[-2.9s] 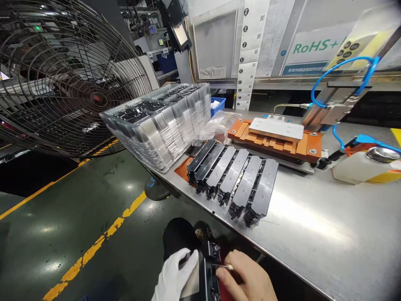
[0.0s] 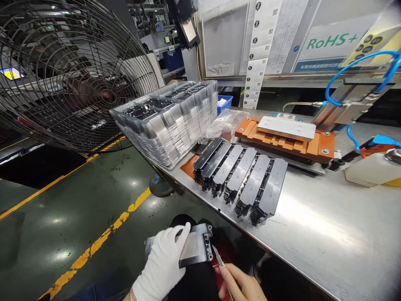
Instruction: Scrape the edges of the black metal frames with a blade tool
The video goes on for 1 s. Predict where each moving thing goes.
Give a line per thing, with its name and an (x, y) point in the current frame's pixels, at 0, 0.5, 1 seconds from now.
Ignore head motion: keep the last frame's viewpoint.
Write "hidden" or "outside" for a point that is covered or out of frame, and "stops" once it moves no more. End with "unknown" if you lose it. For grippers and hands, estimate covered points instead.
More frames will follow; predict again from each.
slim metal blade tool: hidden (217, 273) (224, 256)

